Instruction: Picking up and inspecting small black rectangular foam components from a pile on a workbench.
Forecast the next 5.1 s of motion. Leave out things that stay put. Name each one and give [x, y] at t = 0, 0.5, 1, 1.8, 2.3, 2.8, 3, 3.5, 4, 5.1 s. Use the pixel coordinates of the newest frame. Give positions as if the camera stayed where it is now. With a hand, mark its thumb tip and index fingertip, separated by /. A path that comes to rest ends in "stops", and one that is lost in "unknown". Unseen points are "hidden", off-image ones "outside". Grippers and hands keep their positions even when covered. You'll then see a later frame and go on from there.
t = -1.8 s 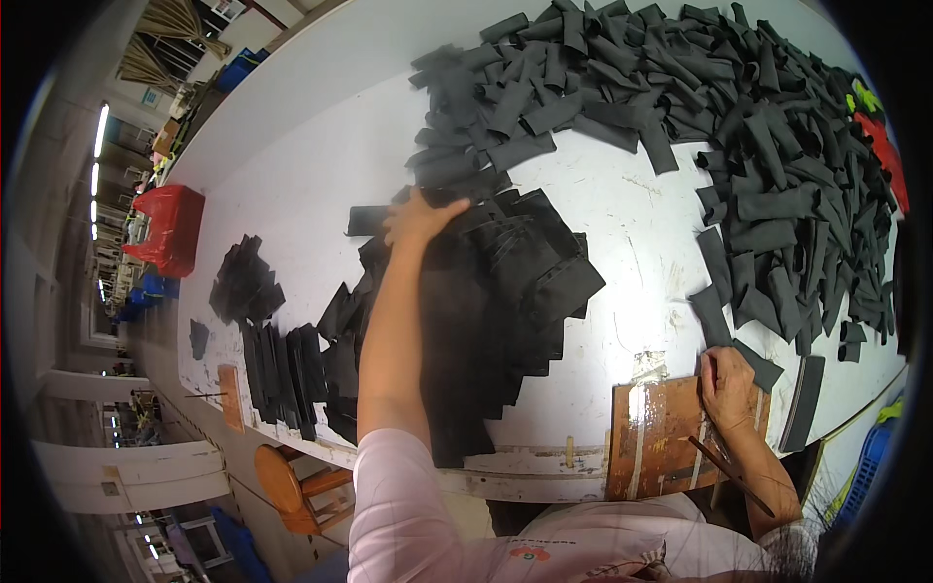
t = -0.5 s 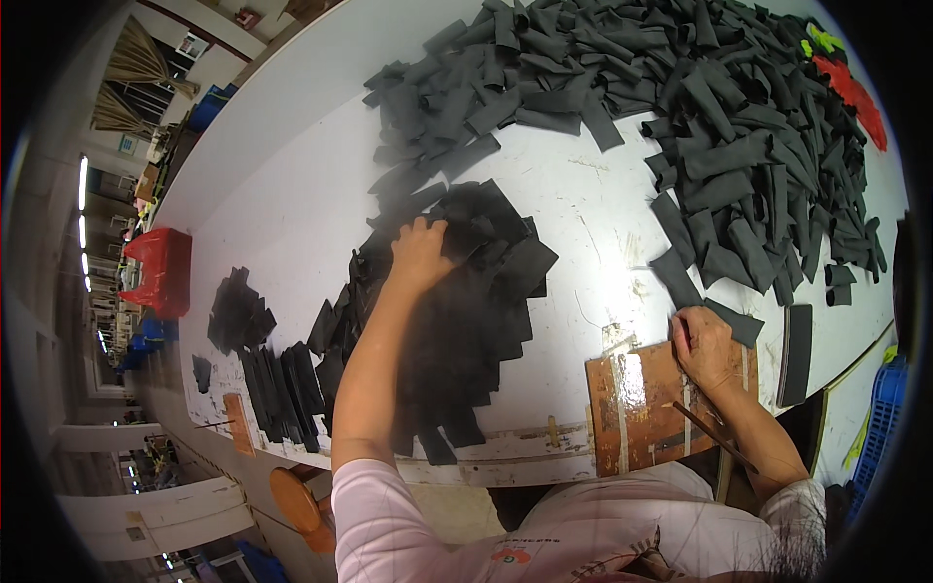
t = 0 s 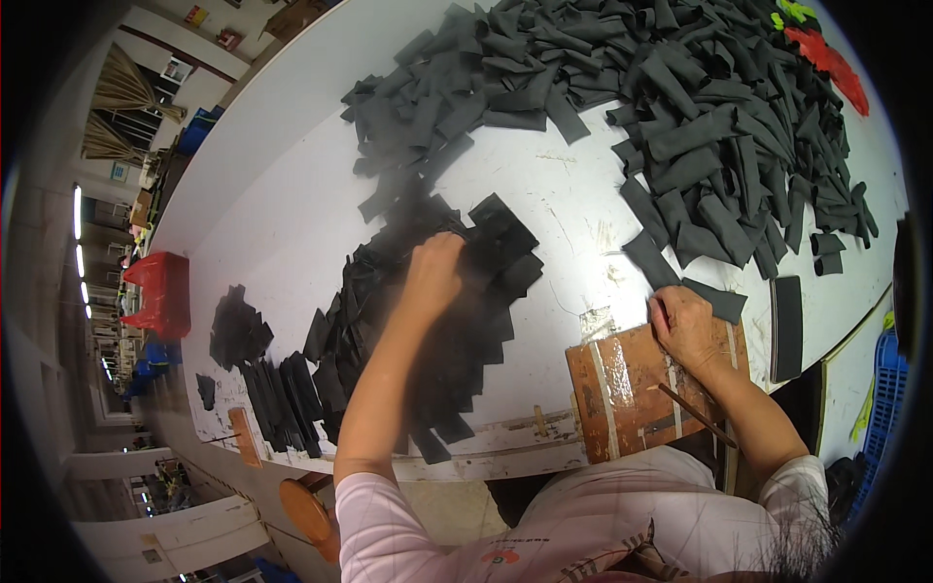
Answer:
bunch of flat black fabric pieces: [481, 255] [489, 264] [616, 327] [611, 335] [609, 340] [608, 336] [605, 336] [607, 342] [602, 338] [583, 343]
bunch of dark gray fabric tubes: [697, 197] [697, 197] [697, 197] [697, 197] [697, 197] [697, 197] [697, 197] [697, 197] [697, 197] [696, 139]
dark gray fabric tube: hidden hidden hidden hidden hidden [410, 201] [445, 198] [483, 191] stops
left hand: [449, 265]/[462, 243] [486, 261]/[501, 239] [627, 376]/[656, 360] [497, 336]/[481, 306] [457, 244]/[416, 202] [432, 237]/[438, 221] [463, 259]/[479, 239] [557, 403]/[582, 385] [616, 385]/[599, 340] [692, 138]/[642, 138]
right hand: [657, 301]/[662, 301] [656, 300]/[661, 298] [655, 317]/[659, 303] [663, 313]/[671, 292] [665, 309]/[676, 302] [666, 300]/[670, 287] [664, 301]/[670, 283] [663, 297]/[668, 277] [648, 307]/[637, 278] [704, 169]/[732, 121]

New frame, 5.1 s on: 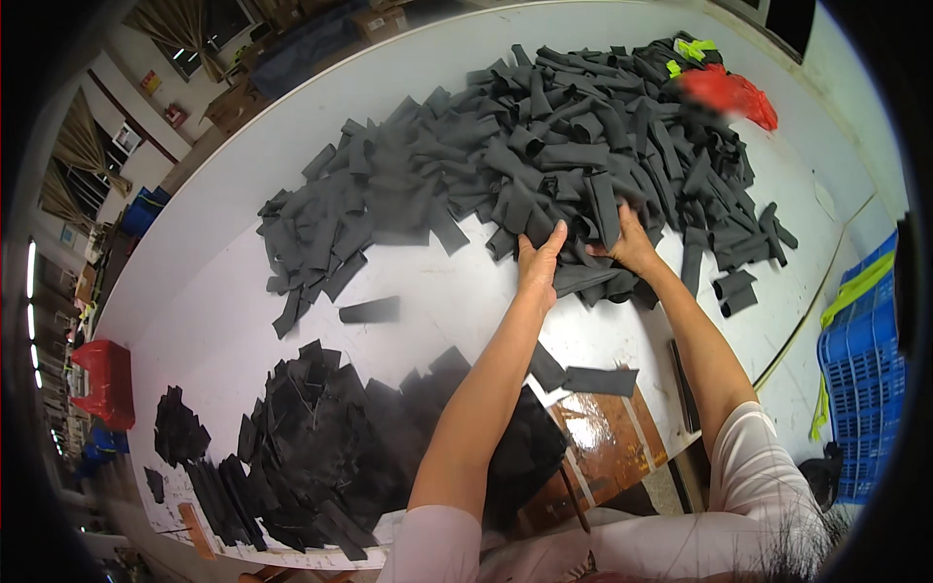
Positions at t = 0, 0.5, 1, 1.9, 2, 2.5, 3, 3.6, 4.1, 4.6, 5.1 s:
bunch of dark gray fabric tubes: [576, 222] [414, 134] [425, 163] stops
dark gray fabric tube: [369, 310] [369, 310] [369, 310] [352, 291] [339, 294] stops
black stitched fabric sleeve: hidden hidden hidden hidden hidden [443, 366] [407, 464] [532, 558] [507, 532] [513, 526] [520, 528]
left hand: [565, 226]/[523, 232] [373, 142]/[374, 147] [445, 280]/[415, 237] [408, 329]/[393, 299] [410, 318]/[395, 288] [451, 379]/[443, 373] [407, 489]/[406, 478] [469, 558]/[479, 536] [500, 548]/[499, 544] [504, 525]/[495, 524] [514, 528]/[504, 518]
right hand: [585, 250]/[614, 193] [445, 118]/[456, 81] [552, 209]/[525, 191] [543, 235]/[537, 224] [533, 267]/[516, 254] [589, 341]/[579, 319] [570, 534]/[582, 518] [531, 543]/[533, 537] [529, 537]/[531, 518] [526, 519]/[520, 516] [531, 530]/[532, 534]

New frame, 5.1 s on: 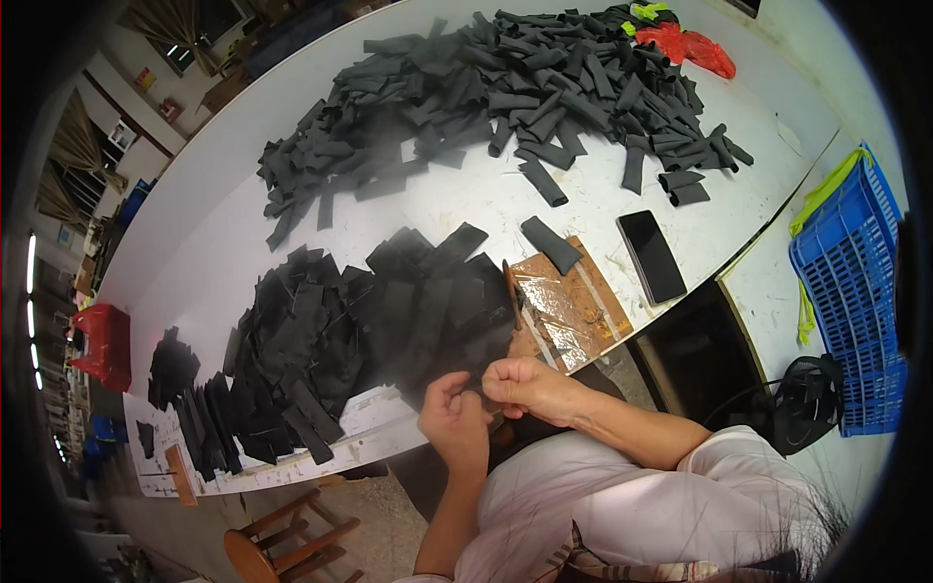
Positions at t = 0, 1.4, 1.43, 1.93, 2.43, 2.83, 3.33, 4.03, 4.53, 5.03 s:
black stitched fabric sleeve: [478, 388] [494, 297] [492, 298] [503, 295] [499, 295] [468, 298] [477, 301] [533, 299] [541, 158] [541, 158]
black stitched fabric sleeve: hidden hidden hidden hidden hidden hidden hidden hidden [358, 259] [433, 320]
left hand: [473, 393]/[462, 377] [481, 299]/[477, 265] [479, 296]/[473, 262] [481, 272]/[482, 262] [476, 278]/[479, 252] [414, 291]/[425, 285] [505, 283]/[500, 271] [510, 290]/[505, 265] [356, 265]/[348, 266] [398, 344]/[394, 320]
right hand: [487, 384]/[490, 394] [504, 282]/[518, 300] [505, 283]/[517, 297] [509, 316]/[526, 284] [516, 306]/[524, 285] [501, 308]/[525, 297] [507, 315]/[534, 303] [519, 317]/[539, 311] [542, 306]/[543, 294] [438, 314]/[428, 326]

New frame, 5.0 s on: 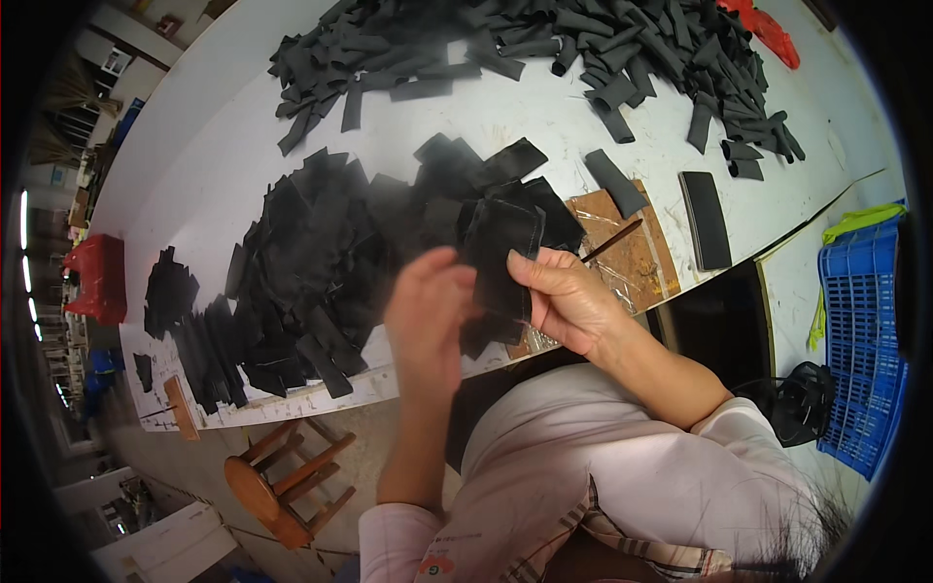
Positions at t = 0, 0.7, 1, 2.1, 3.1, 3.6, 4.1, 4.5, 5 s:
black stitched fabric sleeve: [504, 259] [505, 303] [482, 311] [557, 303] [608, 249] [576, 242] [588, 253] [583, 251] hidden
left hand: [463, 287]/[454, 253] [492, 319]/[481, 313] [469, 310]/[462, 305] [534, 315]/[535, 300] [591, 250]/[593, 220] [611, 247]/[601, 219] [588, 246]/[587, 229] [469, 180]/[461, 170] [386, 139]/[384, 141]
right hand: [513, 254]/[496, 265] [507, 317]/[521, 298] [503, 316]/[497, 302] [571, 325]/[577, 321] [617, 250]/[618, 230] [594, 266]/[609, 262] [601, 269]/[606, 257] [610, 264]/[634, 268] [549, 362]/[561, 307]

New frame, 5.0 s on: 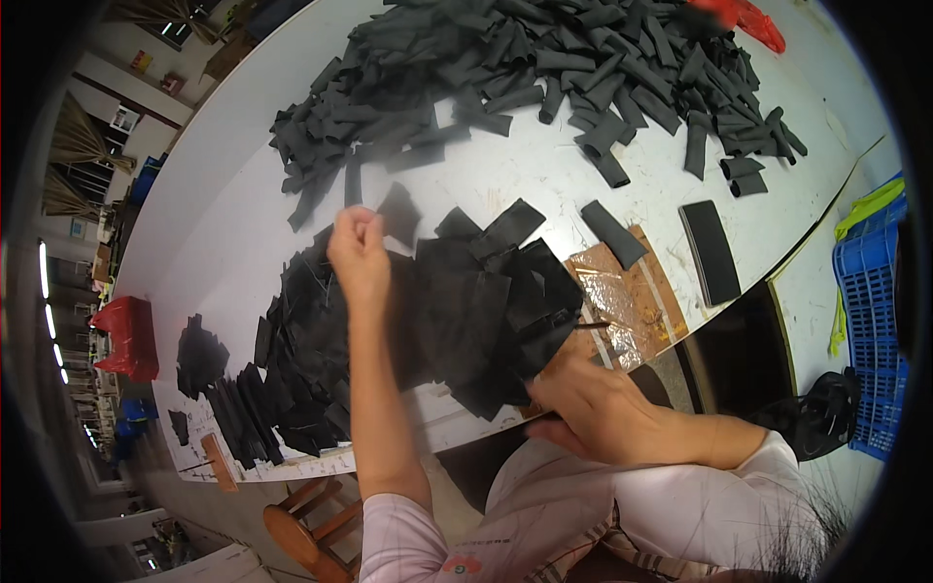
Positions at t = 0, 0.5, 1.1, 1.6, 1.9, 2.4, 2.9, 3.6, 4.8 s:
black stitched fabric sleeve: [395, 216] [493, 321] [492, 337] [483, 377] [506, 374] [534, 382] [570, 393] [565, 320] [597, 325]
left hand: [379, 222]/[377, 225] [434, 377]/[439, 345] [497, 381]/[493, 372] [479, 375]/[471, 374] [490, 380]/[477, 357] [522, 396]/[514, 363] [561, 396]/[555, 374] [550, 315]/[542, 271] [585, 328]/[588, 303]
right hand: [545, 429]/[550, 381] [487, 301]/[476, 308] [489, 329]/[493, 329] [501, 383]/[494, 373] [514, 362]/[515, 357] [534, 369]/[543, 374] [589, 385]/[598, 382] [583, 302]/[587, 314] [588, 333]/[596, 318]

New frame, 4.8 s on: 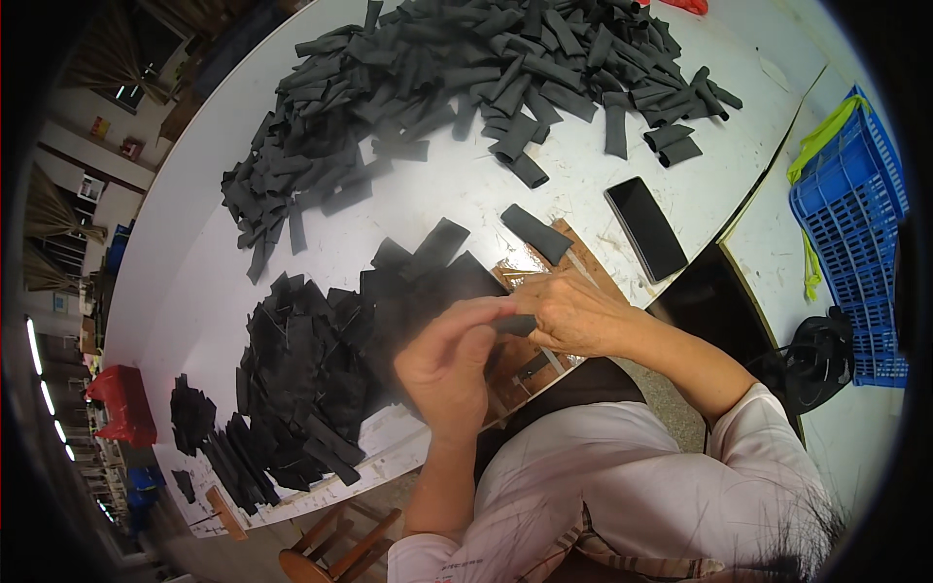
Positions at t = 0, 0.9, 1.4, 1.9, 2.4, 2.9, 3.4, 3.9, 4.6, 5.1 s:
black stitched fabric sleeve: [513, 324] [482, 336] hidden hidden hidden hidden hidden hidden hidden hidden
black stitched fabric sleeve: [440, 245] [440, 245] [438, 247] [446, 383] [497, 417] [478, 390] [494, 386] [495, 389] [547, 365] [513, 291]
left hand: [481, 328]/[484, 304] [421, 337]/[433, 331] [423, 241]/[413, 240] [432, 407]/[416, 402] [439, 410]/[449, 391] [475, 416]/[473, 414] [483, 394]/[471, 388] [485, 398]/[472, 380] [523, 367]/[515, 356] [487, 295]/[486, 278]
right hand: [518, 334]/[524, 317] [507, 348]/[526, 334] [536, 254]/[543, 265] [469, 408]/[461, 350] [497, 407]/[499, 400] [496, 407]/[488, 383] [507, 387]/[501, 378] [508, 390]/[511, 389] [553, 337]/[565, 337] [518, 279]/[528, 288]

